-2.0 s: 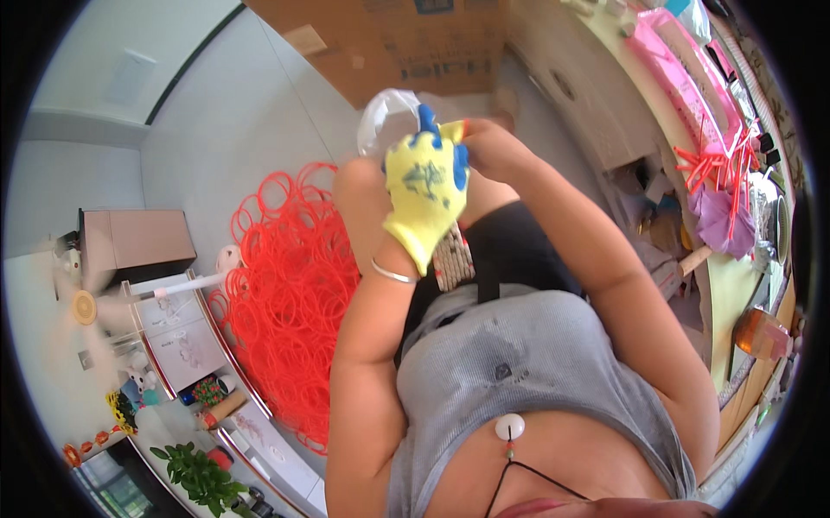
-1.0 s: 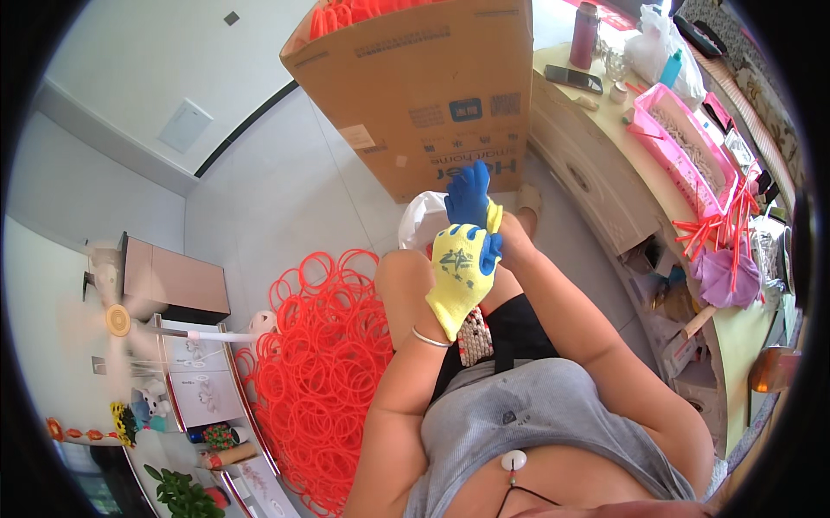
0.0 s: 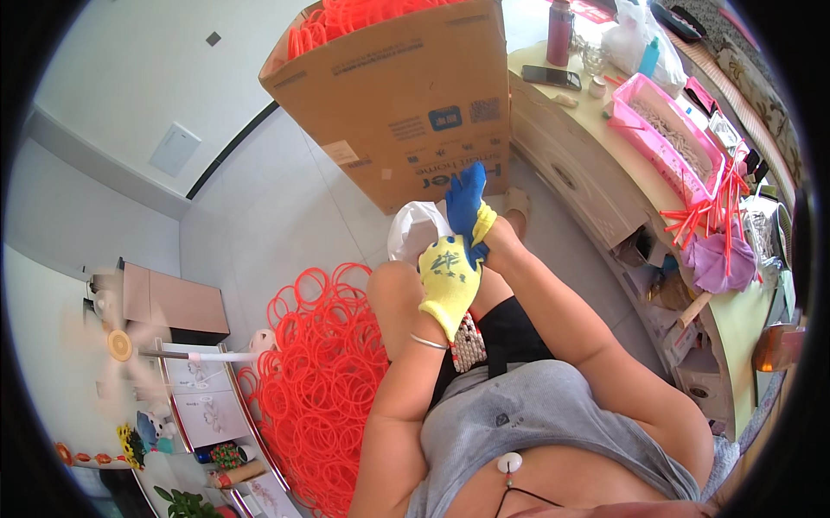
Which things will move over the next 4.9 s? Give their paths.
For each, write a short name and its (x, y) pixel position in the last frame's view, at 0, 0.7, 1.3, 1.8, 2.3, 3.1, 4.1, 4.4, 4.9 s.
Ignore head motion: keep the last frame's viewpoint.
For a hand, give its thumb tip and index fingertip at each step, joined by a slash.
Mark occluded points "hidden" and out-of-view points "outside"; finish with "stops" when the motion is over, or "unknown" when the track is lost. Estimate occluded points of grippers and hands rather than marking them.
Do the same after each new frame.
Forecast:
left hand: (476, 251)/(466, 252) (495, 280)/(490, 283) (472, 247)/(460, 256) (467, 255)/(462, 252) (505, 259)/(510, 241) (479, 263)/(469, 266) (489, 274)/(481, 272) (498, 280)/(490, 276) (492, 281)/(491, 281)
right hand: (455, 207)/(446, 212) (450, 228)/(433, 228) (444, 229)/(445, 202) (460, 235)/(448, 204) (449, 255)/(440, 243) (451, 222)/(442, 208) (452, 220)/(417, 210) (438, 197)/(412, 205) (485, 154)/(435, 157)

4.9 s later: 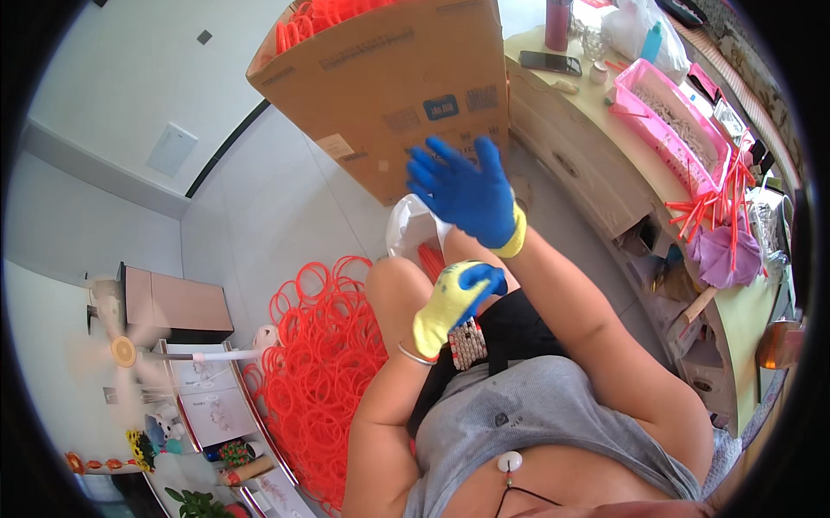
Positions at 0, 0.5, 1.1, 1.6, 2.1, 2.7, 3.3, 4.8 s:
left hand: (491, 276)/(491, 275) (477, 296)/(486, 293) (479, 300)/(499, 287) (524, 285)/(526, 263) (506, 280)/(514, 260) (524, 264)/(495, 245) (520, 286)/(509, 289) (452, 255)/(445, 222)
right hand: (481, 144)/(429, 149) (482, 374)/(446, 382) (474, 383)/(437, 394) (446, 315)/(394, 344) (414, 215)/(371, 250) (459, 172)/(453, 160) (450, 219)/(435, 213) (414, 349)/(420, 332)

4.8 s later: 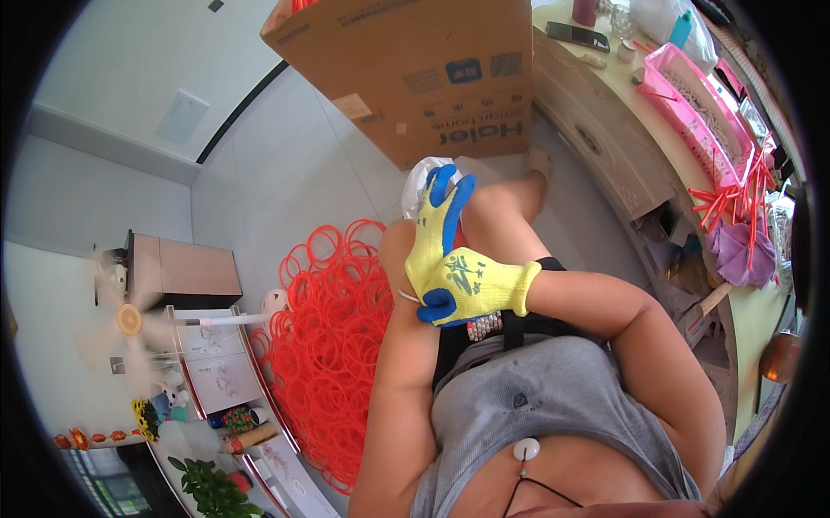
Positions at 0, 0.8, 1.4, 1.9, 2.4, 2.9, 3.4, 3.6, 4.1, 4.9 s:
red plastic tube with white connector: hidden hidden (484, 172) (526, 185) (487, 199) (509, 197) (475, 208) (484, 205) (490, 204) (471, 284)
left hand: (473, 220)/(467, 185) (336, 251)/(368, 235) (354, 283)/(389, 268) (398, 257)/(402, 226) (339, 272)/(337, 248) (341, 266)/(340, 243) (330, 266)/(322, 242) (311, 274)/(304, 257) (305, 276)/(303, 265) (446, 376)/(448, 357)
right hand: (429, 317)/(435, 299) (486, 272)/(462, 264) (518, 137)/(499, 125) (684, 125)/(682, 102) (633, 141)/(624, 127) (646, 136)/(632, 125) (645, 136)/(642, 124) (631, 136)/(624, 127) (618, 141)/(612, 130) (548, 340)/(515, 324)

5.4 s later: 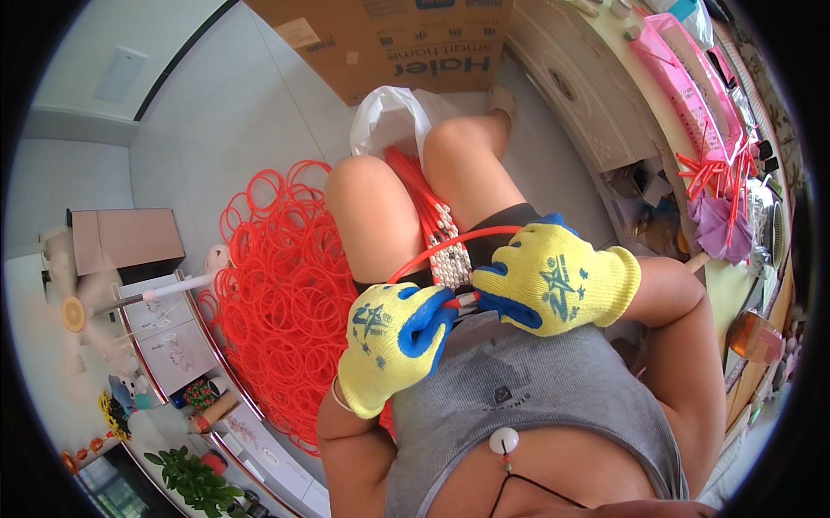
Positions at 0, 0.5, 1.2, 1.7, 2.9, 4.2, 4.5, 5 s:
red plastic tube with white connector: (456, 240) (453, 236) (456, 254) (282, 264) hidden hidden hidden hidden
red plastic tube with white connector: hidden hidden hidden hidden (494, 138) (469, 239) (462, 235) (461, 238)
left hand: (443, 319)/(446, 293) (444, 303)/(451, 282) (451, 319)/(452, 301) (272, 319)/(264, 309) (316, 203)/(325, 169) (436, 348)/(441, 325) (447, 324)/(446, 303) (459, 319)/(465, 303)
right hand: (511, 312)/(485, 293) (507, 304)/(477, 281) (510, 311)/(486, 294) (454, 208)/(427, 193) (670, 110)/(665, 95) (553, 303)/(527, 286) (516, 318)/(494, 289) (493, 312)/(490, 304)

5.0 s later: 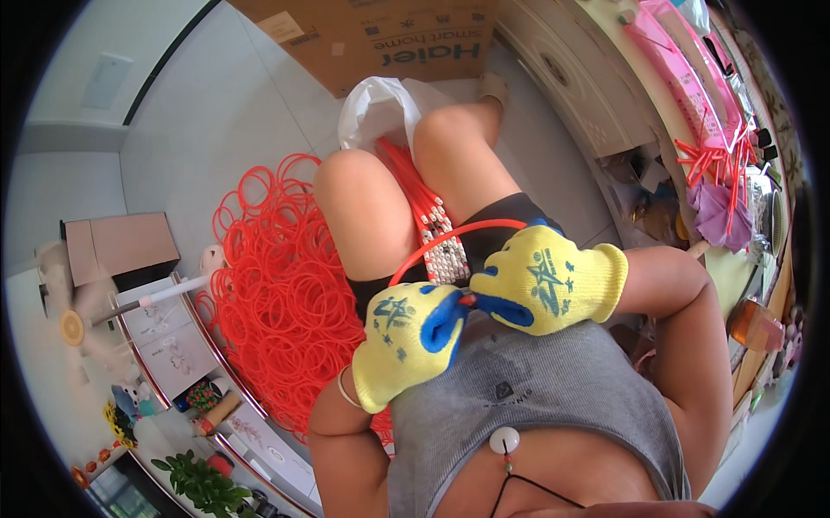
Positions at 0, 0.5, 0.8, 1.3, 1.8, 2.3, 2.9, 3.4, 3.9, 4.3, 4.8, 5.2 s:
red plastic tube with white connector: (456, 232) (450, 236) (450, 236) (400, 259) hidden hidden hidden hidden hidden hidden hidden hidden
red plastic tube with white connector: hidden hidden hidden hidden hidden (541, 99) (479, 125) (455, 221) (442, 236) (434, 236) (428, 226) (434, 232)
left hand: (456, 315)/(461, 299) (448, 312)/(451, 292) (460, 313)/(462, 302) (343, 319)/(338, 291) (273, 325)/(267, 314) (400, 224)/(436, 197) (299, 199)/(300, 165) (252, 252)/(284, 268) (412, 312)/(416, 291) (421, 316)/(429, 287) (438, 301)/(440, 275) (417, 302)/(424, 272)
right hand: (491, 308)/(488, 300) (512, 298)/(491, 283) (500, 307)/(473, 291) (492, 223)/(461, 188) (443, 205)/(423, 197) (729, 53)/(715, 18) (649, 87)/(649, 71) (638, 82)/(634, 84) (499, 296)/(465, 276) (484, 302)/(461, 288) (482, 289)/(454, 282) (487, 278)/(462, 268)

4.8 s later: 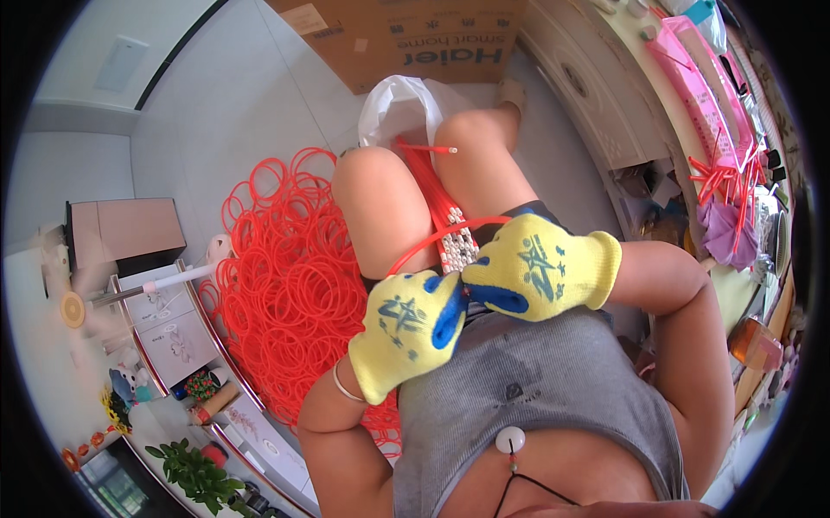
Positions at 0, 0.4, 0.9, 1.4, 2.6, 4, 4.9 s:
red plastic tube with white connector: (407, 146) (407, 146) (407, 146) (405, 147) (488, 132) (454, 242) (451, 250)
left hand: (455, 304)/(460, 278) (435, 304)/(443, 274) (432, 306)/(440, 278) (265, 338)/(245, 332) (308, 196)/(310, 163) (452, 320)/(459, 300) (443, 323)/(446, 293)
right hand: (498, 294)/(472, 286) (504, 284)/(480, 272) (499, 290)/(470, 277) (459, 148)/(434, 138) (652, 96)/(645, 77) (507, 314)/(489, 296) (510, 306)/(485, 298)

